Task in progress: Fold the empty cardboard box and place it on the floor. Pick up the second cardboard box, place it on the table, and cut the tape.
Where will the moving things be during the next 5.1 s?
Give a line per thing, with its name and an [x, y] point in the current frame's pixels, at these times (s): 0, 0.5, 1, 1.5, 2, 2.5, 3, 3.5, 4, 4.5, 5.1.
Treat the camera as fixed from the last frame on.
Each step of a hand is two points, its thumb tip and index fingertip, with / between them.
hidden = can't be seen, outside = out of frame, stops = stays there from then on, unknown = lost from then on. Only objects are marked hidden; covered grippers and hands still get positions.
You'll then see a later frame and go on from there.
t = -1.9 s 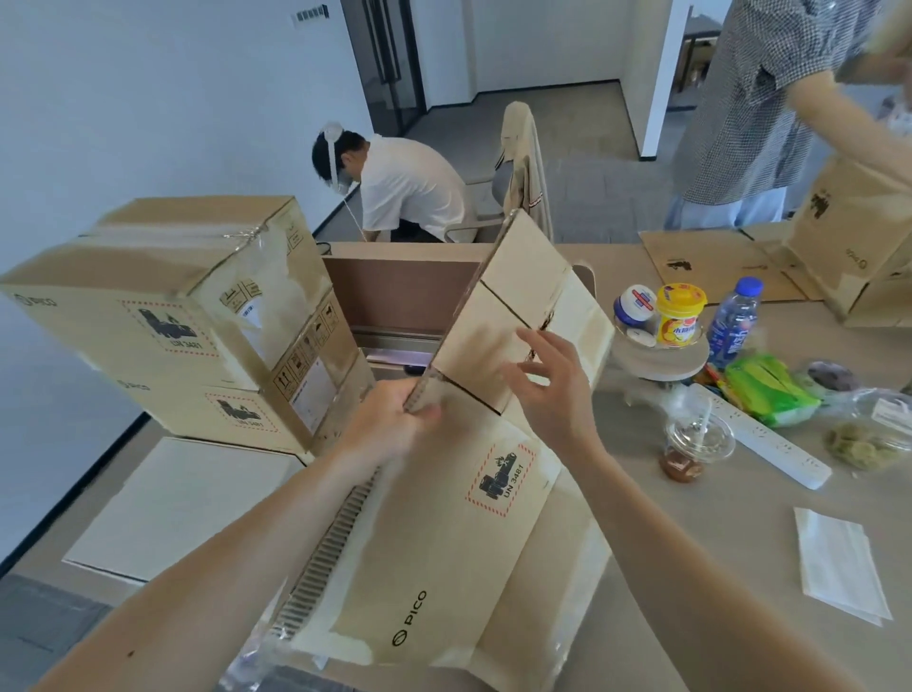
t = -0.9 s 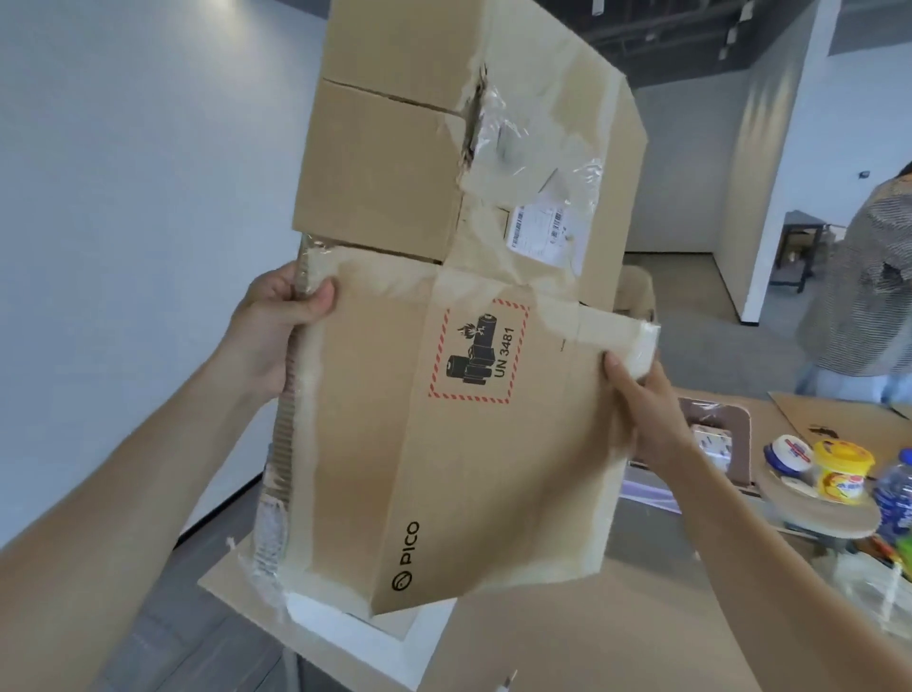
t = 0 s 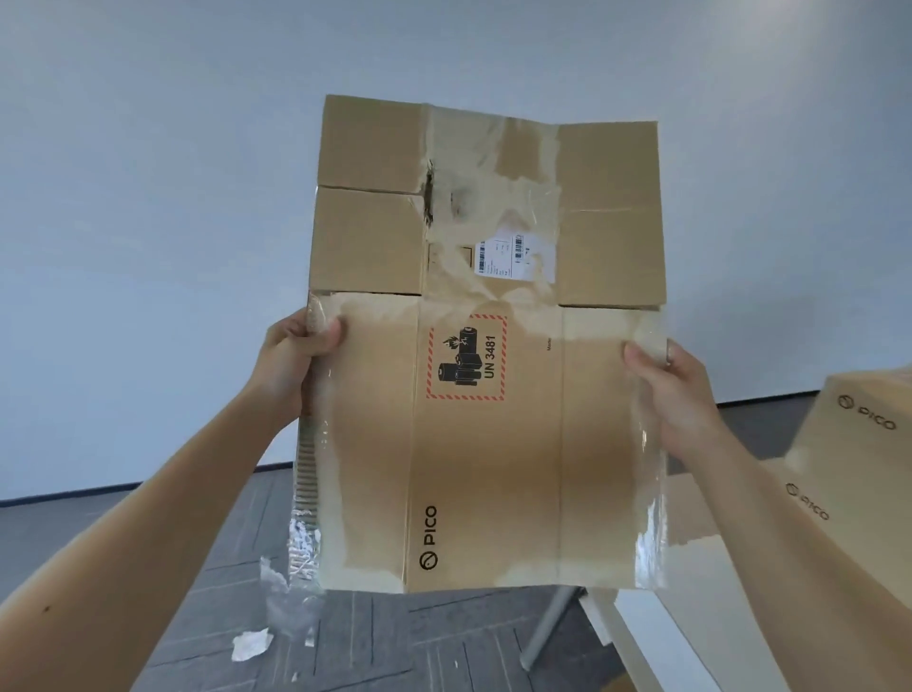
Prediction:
flattened brown PICO cardboard box: [487, 342] [434, 351] [413, 364] [392, 395] [396, 438] [395, 492] [394, 507] [394, 514] stops
left hand: [348, 328]/[350, 328] [345, 323]/[350, 323] [348, 330]/[353, 328] [342, 352]/[344, 352] [356, 397]/[357, 397] [357, 455]/[358, 454] [359, 478]/[358, 481] [357, 489]/[355, 494] [356, 459]/[357, 460] [380, 366]/[381, 369] [470, 332]/[470, 337]
right hand: [619, 350]/[629, 364] [517, 320]/[518, 330] [473, 331]/[478, 333] [431, 355]/[434, 356] [430, 398]/[428, 402] [423, 452]/[422, 455] [420, 473]/[421, 474] [422, 483]/[425, 484] [423, 452]/[421, 458] [428, 367]/[424, 374] [499, 344]/[495, 353]

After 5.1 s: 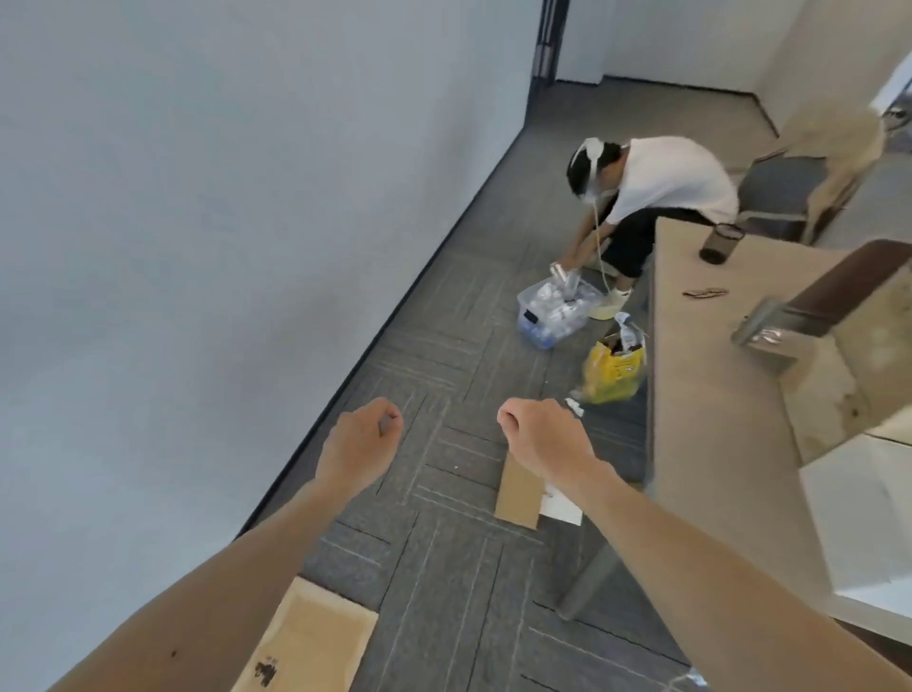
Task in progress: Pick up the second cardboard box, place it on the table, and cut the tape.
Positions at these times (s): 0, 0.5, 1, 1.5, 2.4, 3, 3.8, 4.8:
left hand: [389, 416]/[399, 427] [874, 448]/[869, 458] outside outside outside outside outside outside
right hand: [508, 410]/[505, 429] outside outside outside outside outside outside outside

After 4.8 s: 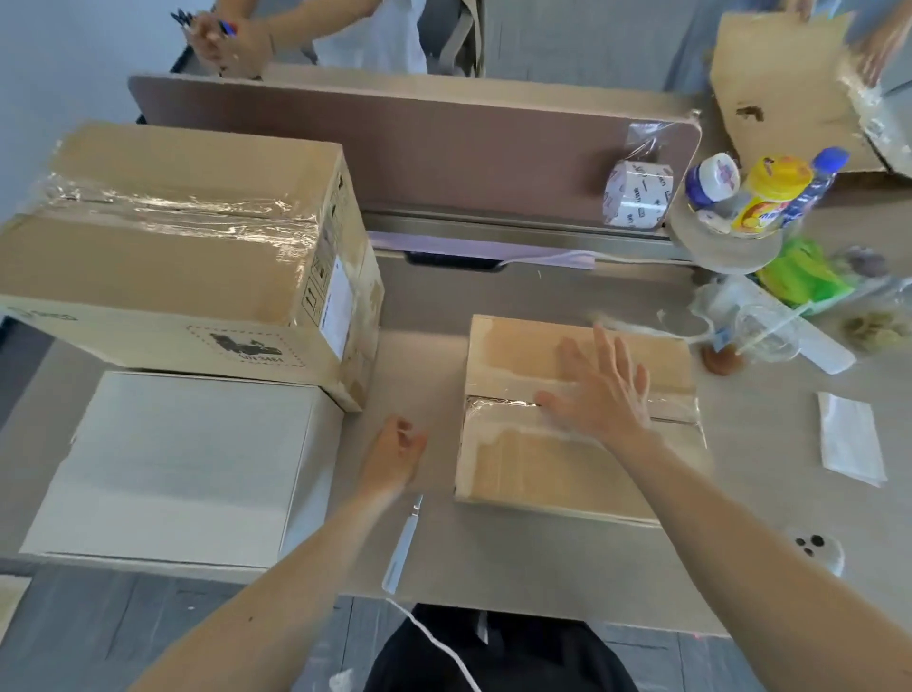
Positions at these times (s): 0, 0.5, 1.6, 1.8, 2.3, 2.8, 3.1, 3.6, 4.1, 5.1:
white utility knife: [402, 548] [399, 552] [478, 397] [509, 406] [545, 408] [519, 434] [515, 434] [528, 438] [576, 440] [657, 447]
left hand: [427, 430]/[415, 432] [421, 521]/[390, 520] [468, 370]/[470, 377] [506, 374]/[512, 383] [496, 446]/[484, 391] [502, 463]/[494, 389] [496, 464]/[490, 392] [501, 464]/[491, 391] [509, 462]/[495, 393] [616, 471]/[599, 387]
right hand: [539, 395]/[560, 347] [490, 395]/[518, 343] [526, 407]/[527, 404] [511, 383]/[489, 410] [544, 413]/[538, 414] [507, 434]/[533, 445] [507, 433]/[528, 444] [525, 431]/[537, 437] [578, 423]/[573, 428] [671, 431]/[664, 431]

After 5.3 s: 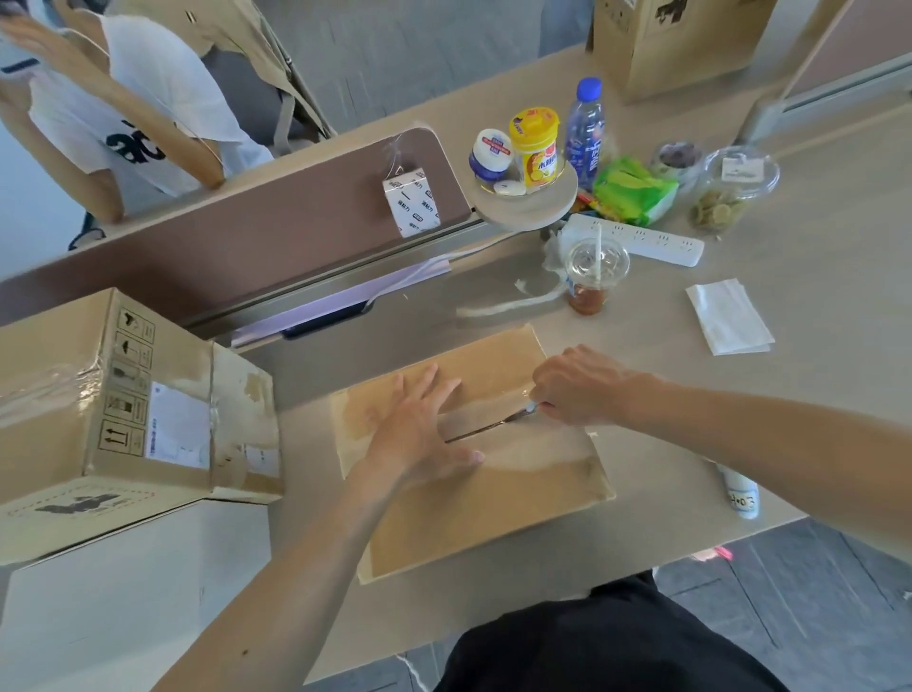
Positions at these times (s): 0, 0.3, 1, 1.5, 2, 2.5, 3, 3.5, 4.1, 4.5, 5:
white utility knife: [536, 408] [568, 397] [613, 390] [603, 397] [600, 400] [599, 405] [609, 422] [616, 439] [661, 440] [652, 401] [488, 414]
left hand: [484, 457]/[457, 379] [500, 450]/[471, 371] [533, 416]/[487, 374] [534, 404]/[498, 351] [538, 405]/[502, 344] [542, 404]/[503, 342] [528, 403]/[503, 341] [528, 403]/[502, 342] [547, 399]/[508, 338] [570, 379]/[532, 341] [475, 405]/[493, 408]
right hand: [542, 389]/[547, 396] [569, 380]/[578, 386] [608, 381]/[629, 399] [606, 404]/[626, 414] [607, 407]/[629, 415] [608, 412]/[627, 425] [616, 424]/[642, 432] [630, 443]/[627, 441] [658, 441]/[656, 459] [655, 404]/[644, 391] [476, 396]/[475, 407]

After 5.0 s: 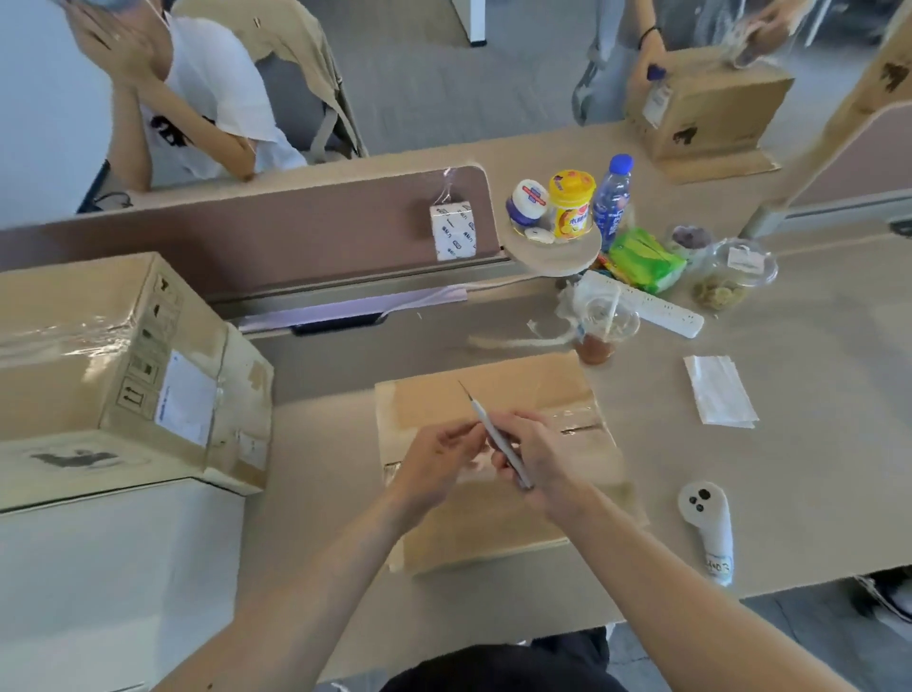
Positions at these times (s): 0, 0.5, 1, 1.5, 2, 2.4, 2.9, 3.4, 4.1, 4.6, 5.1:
white utility knife: [497, 438] [361, 448] [337, 484] [339, 484] [338, 481] [336, 486] [341, 499] [341, 518] [341, 551] [303, 602] [309, 631]
left hand: [488, 427]/[502, 433] [371, 432]/[380, 441] [355, 482]/[361, 494] [359, 485]/[367, 504] [359, 480]/[348, 517] [357, 485]/[345, 523] [362, 498]/[344, 537] [361, 516]/[342, 556] [360, 545]/[343, 591] [326, 574]/[312, 604] [329, 623]/[317, 630]
right hand: [488, 419]/[486, 430] [412, 430]/[413, 440] [436, 444]/[451, 404] [434, 446]/[448, 402] [443, 445]/[449, 402] stops

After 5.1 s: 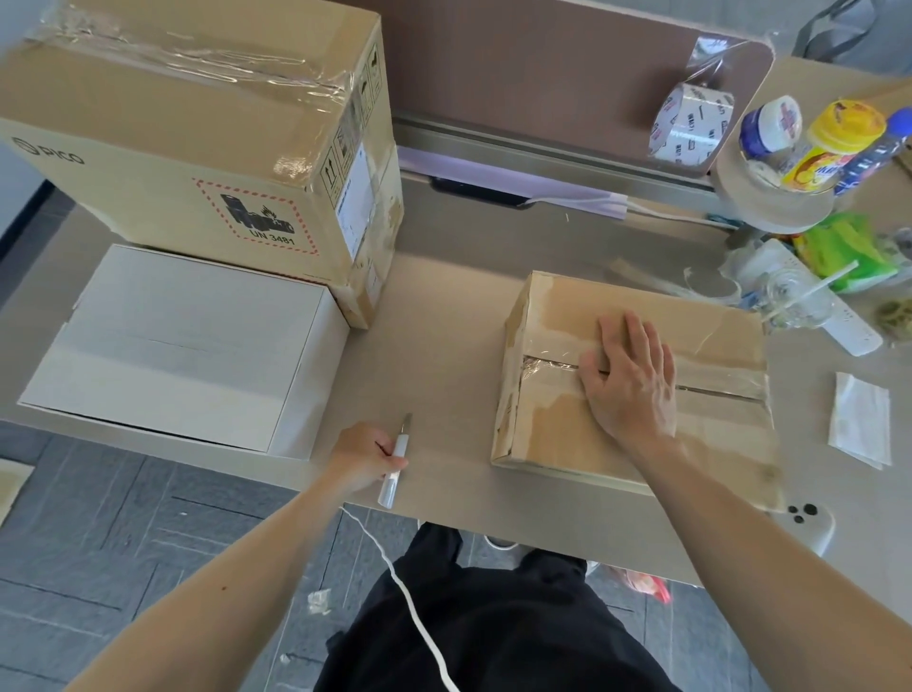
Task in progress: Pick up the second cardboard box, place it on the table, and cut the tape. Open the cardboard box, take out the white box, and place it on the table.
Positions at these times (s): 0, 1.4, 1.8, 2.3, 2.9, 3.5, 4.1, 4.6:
taped brown PICO cardboard box: [637, 387] [643, 393] [656, 397] [639, 408] [631, 417] [640, 383] [645, 393] [646, 394]
left hand: [404, 465]/[391, 466] [603, 364]/[616, 289] [600, 361]/[615, 285] [627, 395]/[615, 283] [643, 381]/[627, 276] [705, 258]/[649, 257] [656, 316]/[634, 255] [619, 354]/[631, 318]
right hand: [592, 354]/[608, 321] [617, 414]/[647, 374] [637, 425]/[694, 395] [675, 449]/[706, 449] [660, 414]/[730, 405] [659, 413]/[729, 390] [678, 392]/[728, 362] [695, 399]/[675, 340]

